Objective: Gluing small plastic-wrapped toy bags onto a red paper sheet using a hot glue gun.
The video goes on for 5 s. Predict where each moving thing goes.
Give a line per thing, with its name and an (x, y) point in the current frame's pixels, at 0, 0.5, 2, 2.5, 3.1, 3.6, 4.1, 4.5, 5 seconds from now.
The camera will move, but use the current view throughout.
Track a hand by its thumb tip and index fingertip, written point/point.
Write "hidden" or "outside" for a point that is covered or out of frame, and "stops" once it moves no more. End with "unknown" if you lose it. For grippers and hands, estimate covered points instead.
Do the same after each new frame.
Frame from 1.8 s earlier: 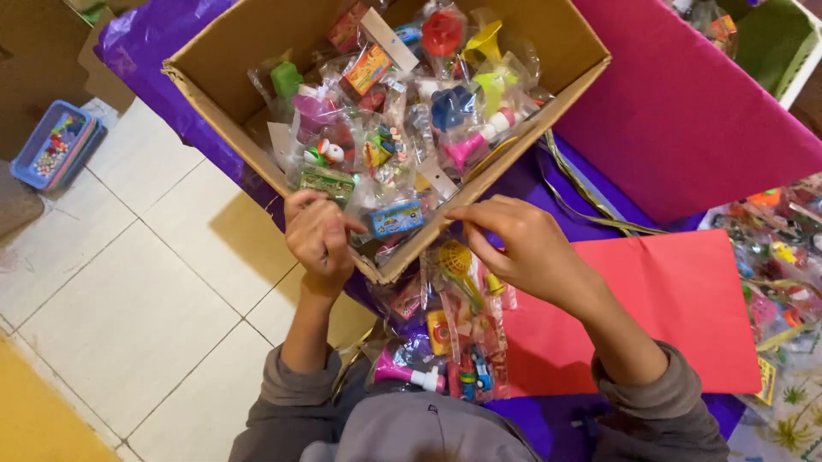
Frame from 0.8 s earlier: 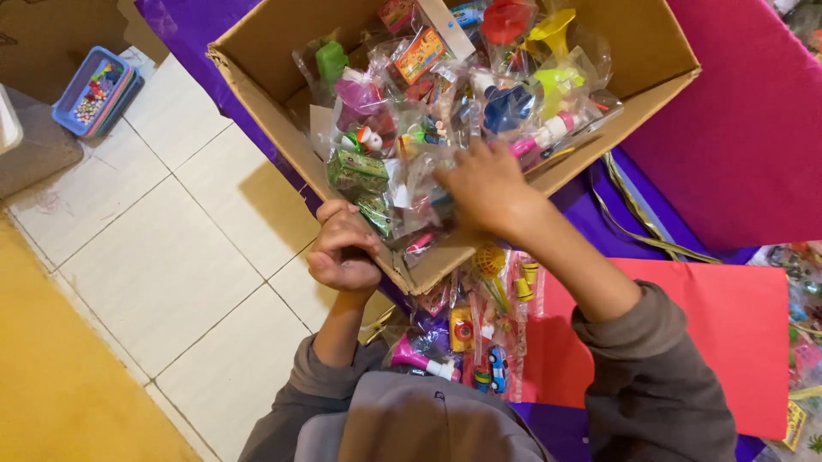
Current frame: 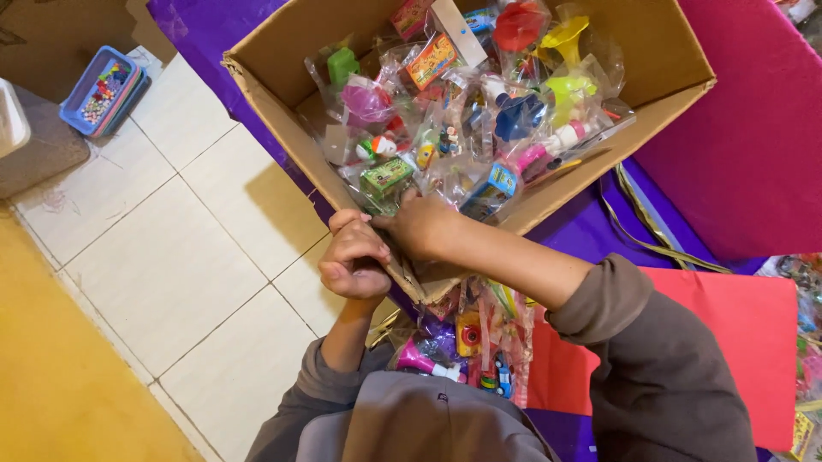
clear bag with green toy box and white header: (385, 177) (379, 182) outside outside outside outside outside outside outside
cardboard box of bagged toys: (462, 115) (455, 116) (404, 142) stops
left hand: (319, 274)/(386, 257) (318, 270)/(385, 255) (606, 398)/(582, 288) (600, 427)/(614, 371) (581, 401)/(556, 395) (572, 418)/(571, 368) (566, 426)/(554, 361) (562, 395)/(548, 368) (550, 399)/(564, 364)
right hand: (412, 239)/(376, 221) (401, 222)/(390, 218) (607, 391)/(606, 354) outside/(716, 392) (640, 421)/(633, 383) (627, 417)/(619, 393) (661, 415)/(665, 405) (650, 419)/(653, 414) (592, 399)/(588, 391)

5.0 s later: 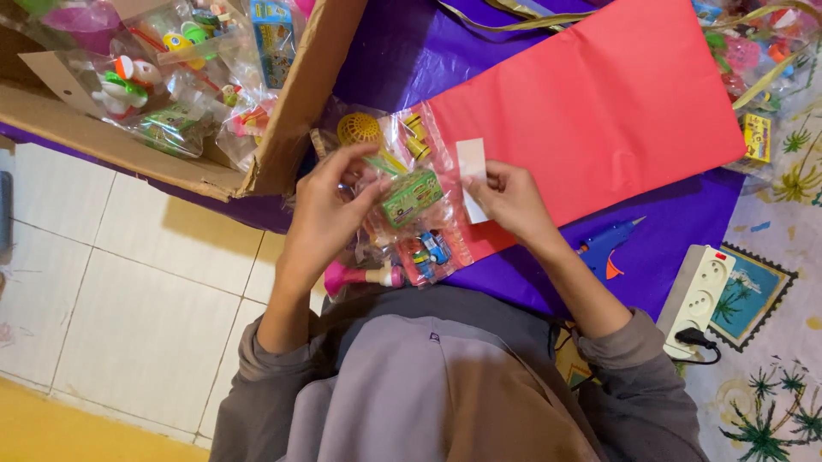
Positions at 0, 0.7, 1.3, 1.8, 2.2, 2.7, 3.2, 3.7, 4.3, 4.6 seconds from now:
clear bag with green toy box and white header: (416, 196) (415, 201) (416, 205) (418, 207) (404, 214) (400, 209) (400, 212) (397, 211) (392, 181) (388, 169)
blue hot glue gun: (606, 244) (606, 244) (638, 250) (660, 285) (577, 198) (510, 168) (498, 172) stops
left hand: (390, 190)/(380, 148) (470, 208)/(466, 178) (470, 226)/(455, 172) (464, 212)/(452, 167) (454, 209)/(449, 184) (445, 227)/(446, 204) (445, 222)/(449, 205) (440, 220)/(446, 198) (431, 182)/(423, 149) (417, 162)/(412, 134)
right hand: (469, 183)/(465, 179) (463, 182)/(462, 158) (607, 265)/(643, 242) (628, 322)/(658, 285) (542, 219)/(539, 222) (490, 189)/(505, 184) (480, 193)/(499, 185) (480, 196)/(498, 186) (480, 195)/(503, 192) (481, 194)/(503, 195)

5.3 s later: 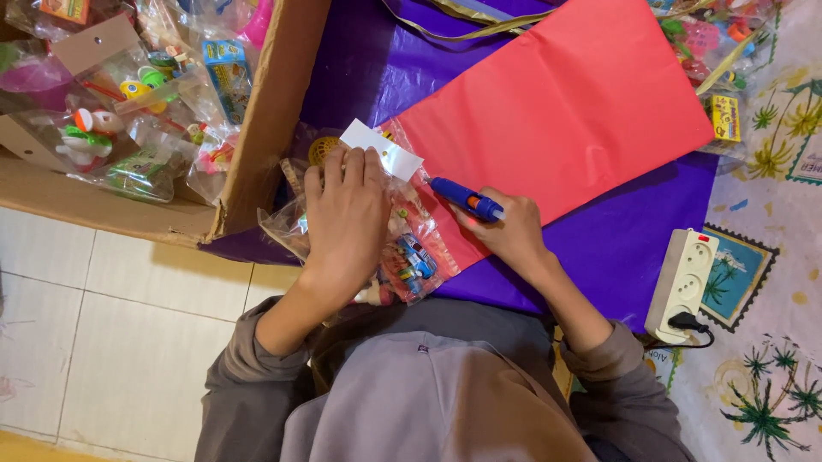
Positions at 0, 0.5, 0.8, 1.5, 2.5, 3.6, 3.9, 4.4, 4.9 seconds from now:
clear bag with green toy box and white header: (352, 187) (359, 189) (384, 216) (379, 230) (383, 221) (389, 222) (390, 223) (389, 220) (383, 222)
blue hot glue gun: (466, 199) (473, 206) (509, 176) (473, 195) (468, 194) stops
left hand: (386, 193)/(372, 150) (379, 194)/(380, 152) (412, 208)/(422, 176) (420, 216)/(420, 190) (449, 238)/(423, 184) (422, 198)/(416, 176) (426, 203)/(416, 176) (425, 208)/(415, 173) (435, 237)/(424, 194)
right hand: (457, 214)/(478, 214) (467, 225)/(485, 218) (475, 205)/(486, 194) (457, 219)/(465, 209) (456, 218)/(464, 209) (451, 216)/(458, 205) stops

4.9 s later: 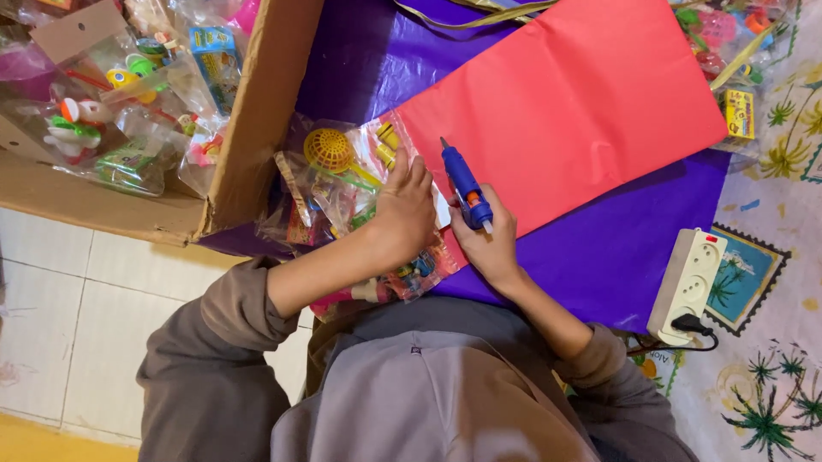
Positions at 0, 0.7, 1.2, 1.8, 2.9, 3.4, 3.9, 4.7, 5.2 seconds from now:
clear bag with green toy box and white header: (380, 218) (377, 209) (380, 198) (379, 197) (377, 198) (378, 202) (366, 215) stops
blue hot glue gun: (466, 186) (521, 210) (478, 224) (467, 212) (471, 218) (470, 210) (512, 229) stops
left hand: (433, 234)/(422, 189) (426, 205)/(414, 188) (423, 183)/(413, 188) (430, 180)/(412, 186) (428, 180)/(411, 184) (426, 191)/(417, 184) (424, 205)/(422, 182) (424, 219)/(423, 192) (425, 213)/(425, 194)
right hand: (450, 211)/(457, 200) (506, 223)/(512, 233) (471, 241)/(486, 242) (462, 229)/(475, 229) (469, 235)/(483, 237) (472, 234)/(486, 229) (506, 250)/(523, 255) (504, 247)/(518, 252) (506, 247)/(511, 246)

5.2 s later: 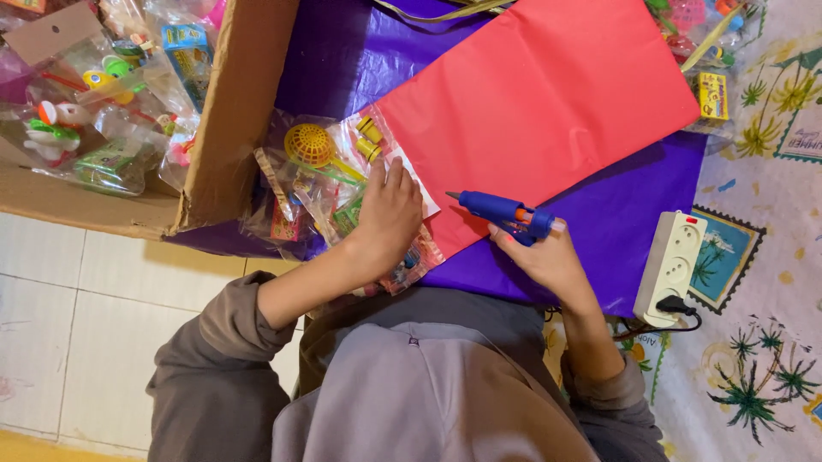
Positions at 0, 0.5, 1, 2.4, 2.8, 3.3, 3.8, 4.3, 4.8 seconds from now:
blue hot glue gun: (505, 213) (506, 224) (502, 232) (463, 218) (465, 220) (468, 228) (508, 228) (530, 206) (528, 212)
left hand: (413, 204)/(413, 185) (416, 205)/(416, 192) (409, 202)/(413, 191) (410, 194)/(411, 180) (410, 192)/(412, 176) (410, 216)/(416, 198) (411, 222)/(416, 197) (415, 222)/(421, 196) (414, 224)/(417, 206)
right hand: (494, 233)/(498, 232) (491, 235)/(495, 229) (487, 245)/(492, 245) (462, 235)/(476, 235) (465, 236)/(479, 235) (468, 248)/(479, 237) (493, 245)/(499, 250) (510, 263)/(503, 212) (508, 267)/(502, 222)

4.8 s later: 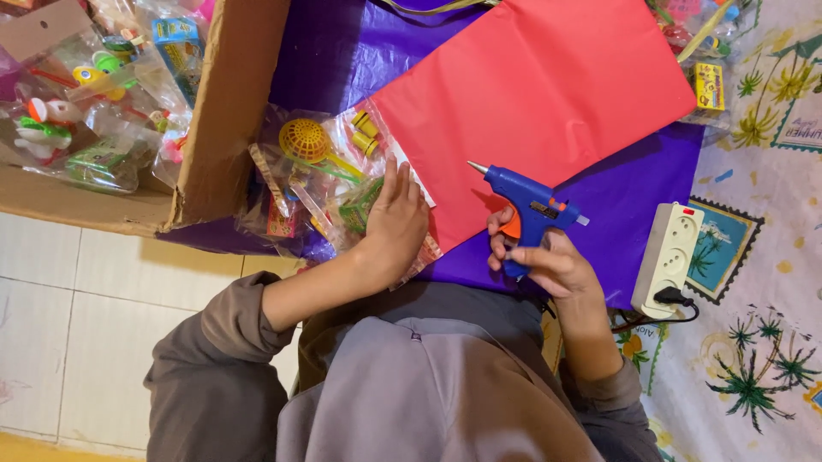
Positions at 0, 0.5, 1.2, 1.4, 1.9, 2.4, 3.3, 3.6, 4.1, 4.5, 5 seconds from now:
blue hot glue gun: (528, 203) (527, 212) (489, 233) (479, 229) (472, 225) (473, 226) (467, 216) (470, 201) (506, 200) (510, 222) (539, 234)
left hand: (412, 216)/(415, 198) (411, 216)/(412, 205) (412, 200)/(418, 192) (413, 200)/(416, 188) (414, 199)/(415, 186) (410, 200)/(416, 186) (412, 198)/(418, 189) (415, 204)/(420, 198) (419, 220)/(426, 198) (426, 217)/(424, 199) (426, 217)/(428, 199)
right hand: (509, 258)/(502, 212) (510, 231)/(502, 226) (479, 252)/(486, 251) (473, 247)/(482, 246) (467, 244)/(480, 243) (470, 243)/(486, 246) (474, 239)/(485, 228) (469, 225)/(485, 221) (508, 229)/(518, 217) (512, 263)/(520, 220) (540, 271)/(553, 240)

